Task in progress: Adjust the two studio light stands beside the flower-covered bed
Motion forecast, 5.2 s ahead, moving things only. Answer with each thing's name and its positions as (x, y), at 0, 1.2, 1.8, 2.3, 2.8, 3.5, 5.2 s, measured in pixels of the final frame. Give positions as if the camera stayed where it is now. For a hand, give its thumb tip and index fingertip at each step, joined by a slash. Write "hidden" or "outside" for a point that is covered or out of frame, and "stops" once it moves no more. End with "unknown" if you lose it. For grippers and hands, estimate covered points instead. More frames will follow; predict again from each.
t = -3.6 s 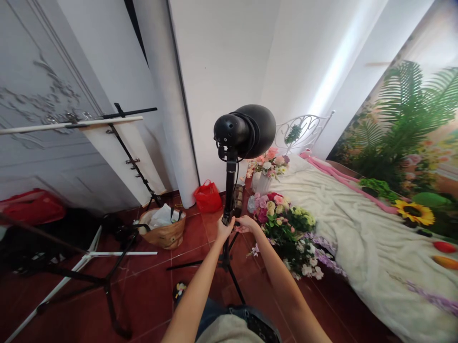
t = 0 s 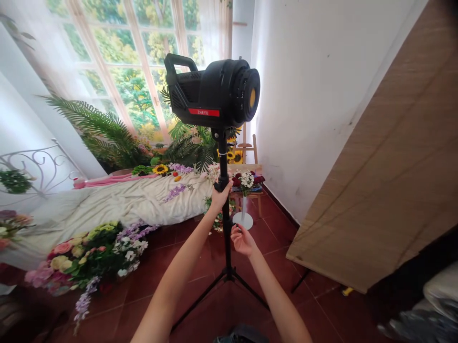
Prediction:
light stand with boxy black ZHEYU LED light: (224, 179) (222, 178) (224, 197) (225, 203) stops
left hand: (233, 181)/(231, 182) (234, 179)/(232, 184) (233, 200)/(231, 201) (233, 206)/(231, 205) stops
right hand: (238, 225)/(237, 226) (234, 227)/(241, 229) (243, 231)/(249, 239) (233, 228)/(240, 229) (233, 227)/(239, 226) (235, 219)/(234, 232) (230, 223)/(234, 229)

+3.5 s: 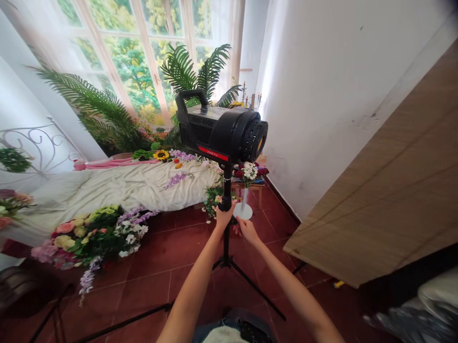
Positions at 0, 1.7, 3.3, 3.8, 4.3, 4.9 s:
right hand: (237, 217)/(235, 229) (232, 220)/(236, 227) outside unknown

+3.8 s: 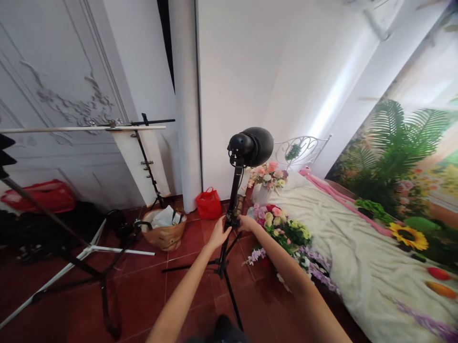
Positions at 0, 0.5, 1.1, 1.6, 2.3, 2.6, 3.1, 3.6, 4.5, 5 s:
light stand with round black lamp: (233, 198) (232, 189) (233, 189) (232, 192) (231, 192) (232, 191) (232, 190) (232, 186) (235, 172) (237, 176)
left hand: (230, 227)/(227, 217) (234, 213)/(232, 211) (234, 213)/(231, 210) (234, 213)/(231, 209) (233, 213)/(230, 210) (233, 213)/(231, 210) (232, 216)/(231, 211) (232, 211)/(233, 210) (235, 209)/(233, 213) (235, 208)/(233, 214)

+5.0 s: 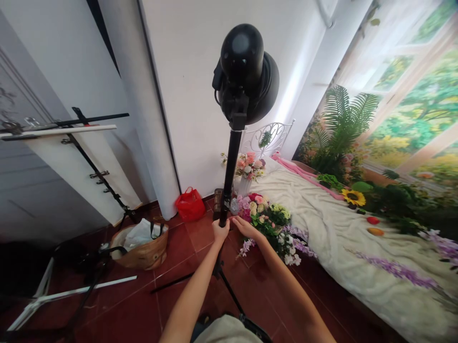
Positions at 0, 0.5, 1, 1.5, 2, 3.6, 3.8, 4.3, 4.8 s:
light stand with round black lamp: (228, 186) (227, 186) (226, 186) (225, 186) (226, 186) (227, 185) (226, 188) (222, 209) hidden
left hand: (229, 220)/(227, 226) (229, 221)/(227, 227) (229, 221)/(227, 227) (229, 221)/(227, 226) (229, 220)/(228, 225) (228, 222)/(227, 226) (230, 222)/(227, 225) (239, 220)/(234, 226) outside
right hand: (234, 219)/(230, 220) (229, 223)/(229, 228) (231, 227)/(232, 224) (229, 224)/(230, 226) (236, 228)/(230, 225) (230, 244)/(228, 248) (240, 266)/(238, 279) outside unknown

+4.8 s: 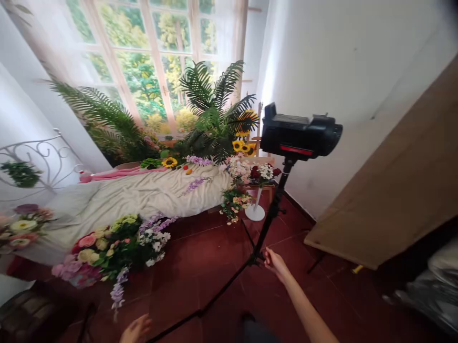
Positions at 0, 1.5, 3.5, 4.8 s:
light stand with boxy black ZHEYU LED light: (276, 202) (276, 184) (276, 186) hidden
left hand: (177, 293)/(171, 303) (298, 179)/(295, 183) (289, 194)/(286, 192) unknown
right hand: (266, 249)/(266, 256) (293, 209)/(295, 208) (279, 184)/(282, 182) (296, 191)/(293, 188)

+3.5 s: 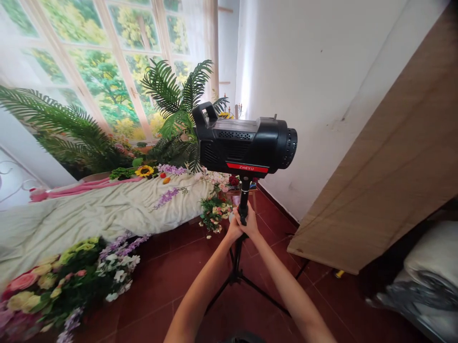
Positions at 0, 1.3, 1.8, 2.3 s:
light stand with boxy black ZHEYU LED light: (243, 204) hidden (245, 184) (246, 183)
right hand: (236, 211)/(239, 208) (252, 222)/(252, 216) (250, 236)/(254, 244) (256, 236)/(258, 239)

